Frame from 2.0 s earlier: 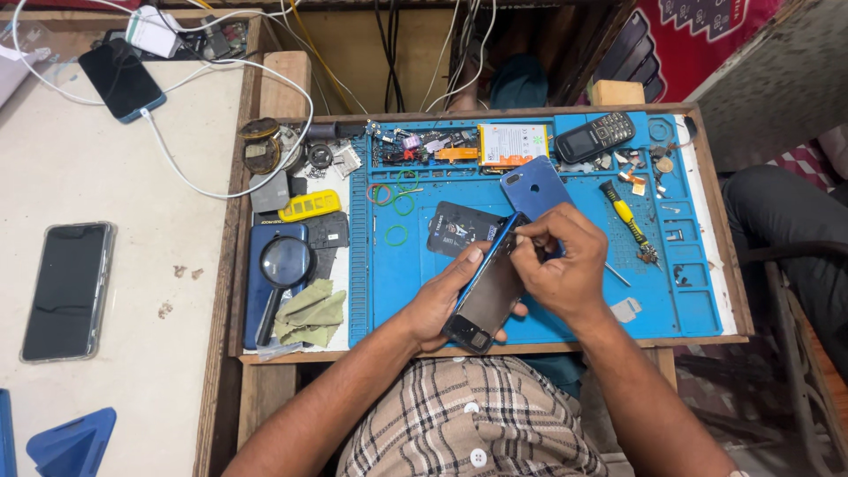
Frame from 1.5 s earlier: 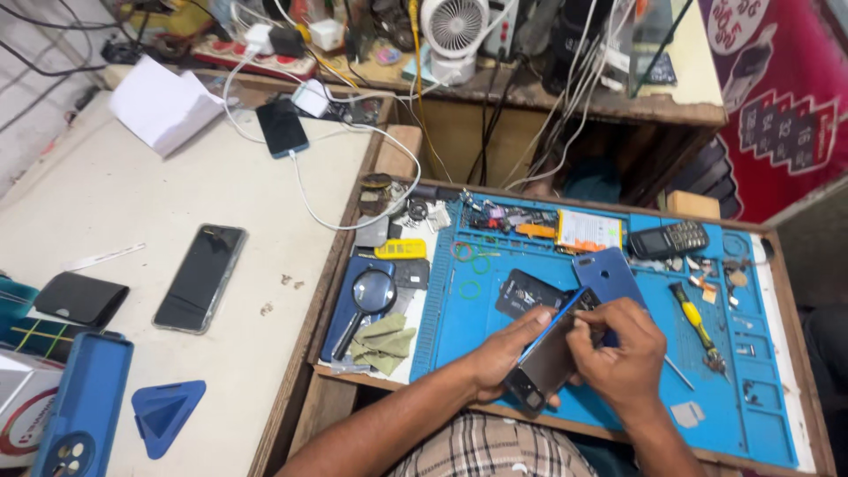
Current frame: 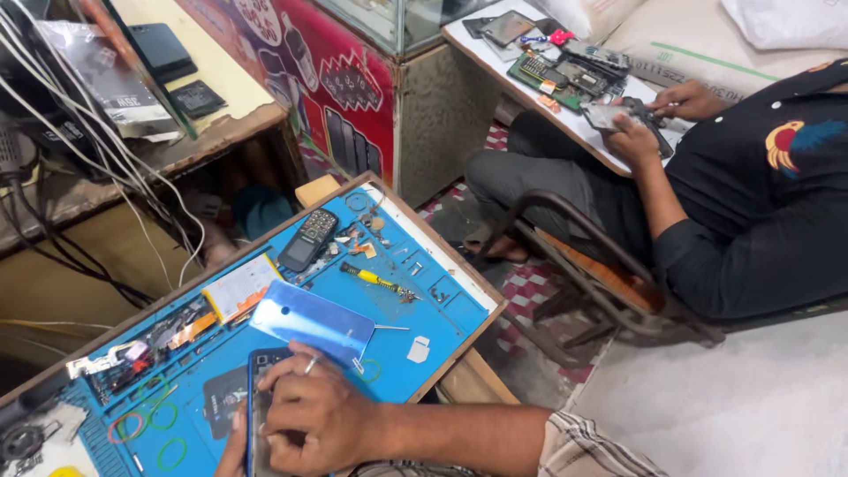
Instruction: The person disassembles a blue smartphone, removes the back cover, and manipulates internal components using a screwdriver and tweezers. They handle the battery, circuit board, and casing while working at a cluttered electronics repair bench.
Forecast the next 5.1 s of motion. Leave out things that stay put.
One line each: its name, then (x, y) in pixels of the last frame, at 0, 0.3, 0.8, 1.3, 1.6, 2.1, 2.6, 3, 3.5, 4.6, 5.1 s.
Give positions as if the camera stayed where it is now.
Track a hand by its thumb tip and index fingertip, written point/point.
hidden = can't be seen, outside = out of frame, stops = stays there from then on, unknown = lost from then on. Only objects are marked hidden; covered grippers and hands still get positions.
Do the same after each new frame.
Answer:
blue smartphone without back cover: (269, 417) (289, 425) (292, 418) (289, 427) (277, 419) (272, 409) (276, 402) (277, 403) (274, 399) (280, 401) (284, 410)
left hand: (250, 400)/(282, 373) (246, 420)/(285, 387) (249, 406)/(280, 387) (243, 413)/(280, 384) (235, 424)/(270, 378) (227, 418)/(263, 381) (237, 411)/(265, 384) (240, 408)/(267, 378) (243, 411)/(264, 377) (242, 414)/(263, 377) (248, 414)/(272, 379)
right hand: (281, 437)/(290, 432) (274, 425)/(274, 418) (273, 434)/(267, 427) (283, 411)/(277, 407) (302, 372)/(295, 363) (262, 421)/(258, 414) (252, 445)/(254, 438) (257, 438)/(261, 434) (260, 448)/(263, 447) (255, 444)/(265, 440) (262, 431)/(269, 428)

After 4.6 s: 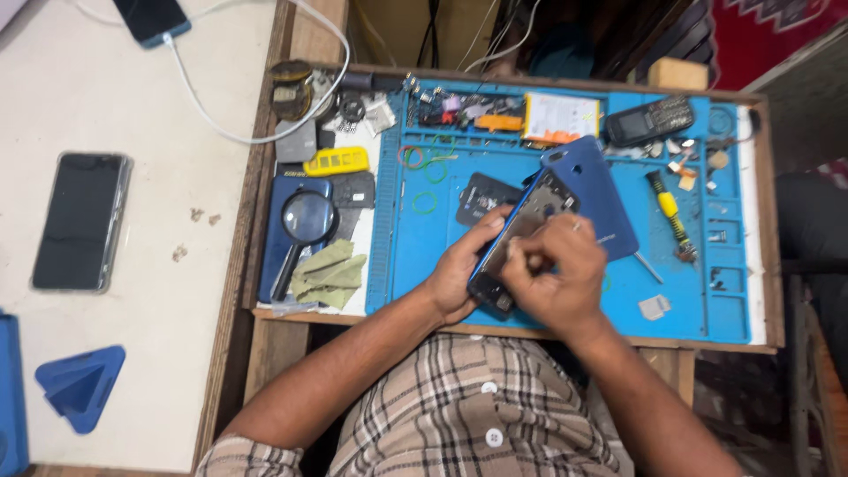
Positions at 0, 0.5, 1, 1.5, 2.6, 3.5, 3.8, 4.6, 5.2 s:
blue smartphone without back cover: (521, 242) (517, 251) (513, 226) (493, 200) (506, 300) (510, 257) (512, 256) (508, 260) (503, 257)
left hand: (492, 225)/(521, 212) (495, 230)/(525, 221) (512, 249)/(513, 208) (495, 238)/(481, 175) (511, 247)/(533, 283) (495, 219)/(535, 236) (497, 221)/(530, 209) (498, 223)/(535, 210) (496, 223)/(528, 207)
right hand: (501, 258)/(512, 263) (513, 254)/(524, 258) (590, 217)/(585, 211) (533, 259)/(524, 255) (545, 290)/(545, 288) (502, 262)/(510, 259) (506, 260)/(513, 261) (512, 248)/(521, 251) (501, 258)/(511, 261)

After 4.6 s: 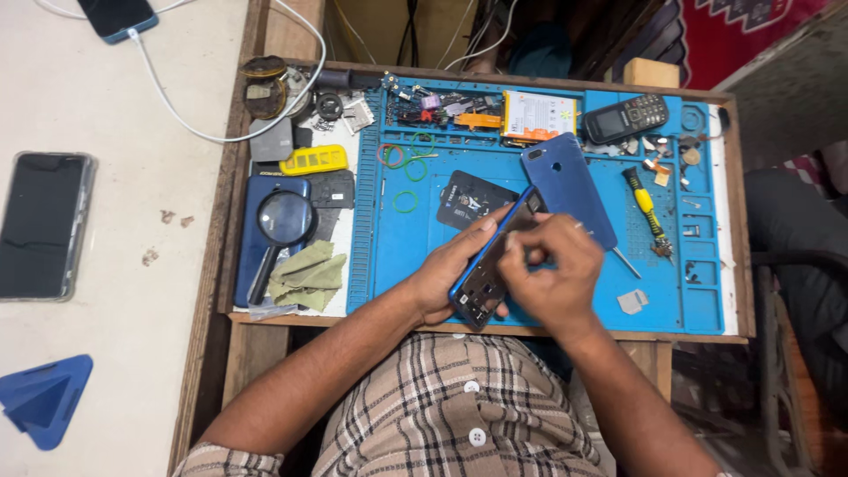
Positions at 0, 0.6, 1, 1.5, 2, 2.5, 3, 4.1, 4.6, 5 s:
blue smartphone without back cover: (497, 260) (492, 256) (500, 265) (492, 261) (494, 270) (469, 259) (468, 244) (496, 265) stops
left hand: (486, 222)/(524, 208) (484, 222)/(516, 205) (489, 226)/(521, 208) (488, 224)/(519, 207) (488, 228)/(522, 213) (464, 227)/(494, 217) (464, 212)/(503, 206) (484, 225)/(519, 214) stops
right hand: (500, 248)/(510, 252) (490, 259)/(500, 262) (530, 225)/(537, 226) (514, 234)/(528, 244) (521, 235)/(529, 236) (499, 257)/(511, 262) (474, 265)/(479, 268) (495, 259)/(504, 263) (489, 265)/(497, 268) (537, 238)/(541, 234)

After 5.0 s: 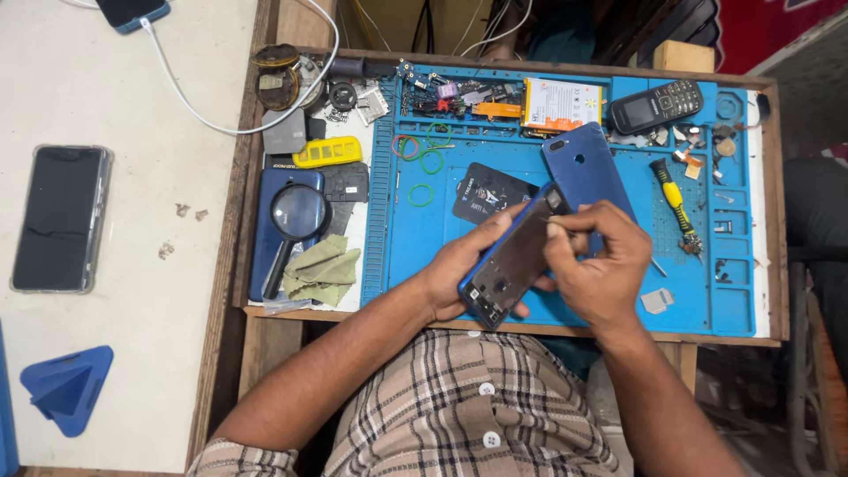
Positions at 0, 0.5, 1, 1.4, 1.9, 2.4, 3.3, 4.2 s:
right hand: (553, 232)/(558, 228) (534, 251)/(539, 246) (486, 282)/(491, 270) (502, 269)/(513, 264) (512, 254)/(525, 254) (509, 255)/(522, 255) (510, 249)/(526, 253) (501, 257)/(516, 258)

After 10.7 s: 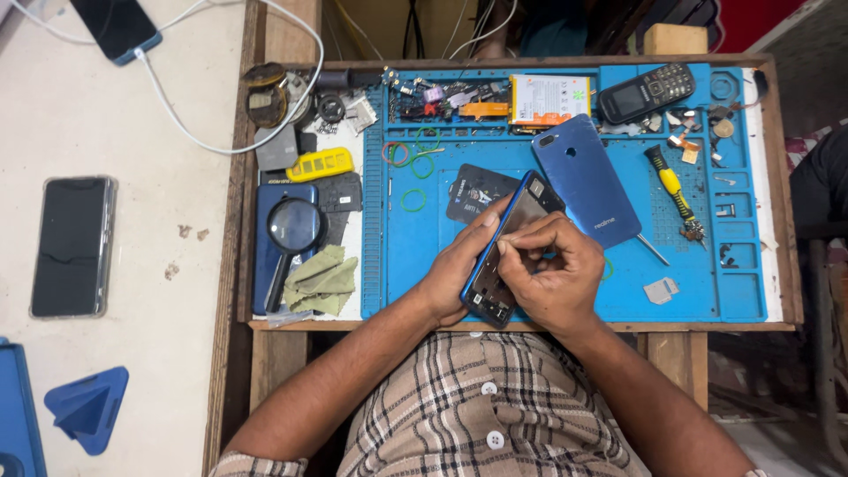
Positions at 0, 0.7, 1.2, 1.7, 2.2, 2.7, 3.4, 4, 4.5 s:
left hand: (491, 217)/(523, 195) (502, 220)/(539, 202) (501, 219)/(541, 203) (481, 208)/(529, 223) (489, 210)/(527, 229) (495, 213)/(528, 245) (496, 218)/(524, 226) (492, 211)/(533, 201) (489, 210)/(531, 204)
right hand: (503, 244)/(520, 244) (548, 196)/(561, 199) (557, 188)/(572, 190) (514, 248)/(524, 245) (472, 273)/(475, 265) (470, 276)/(479, 274) (469, 284)/(483, 281) stops

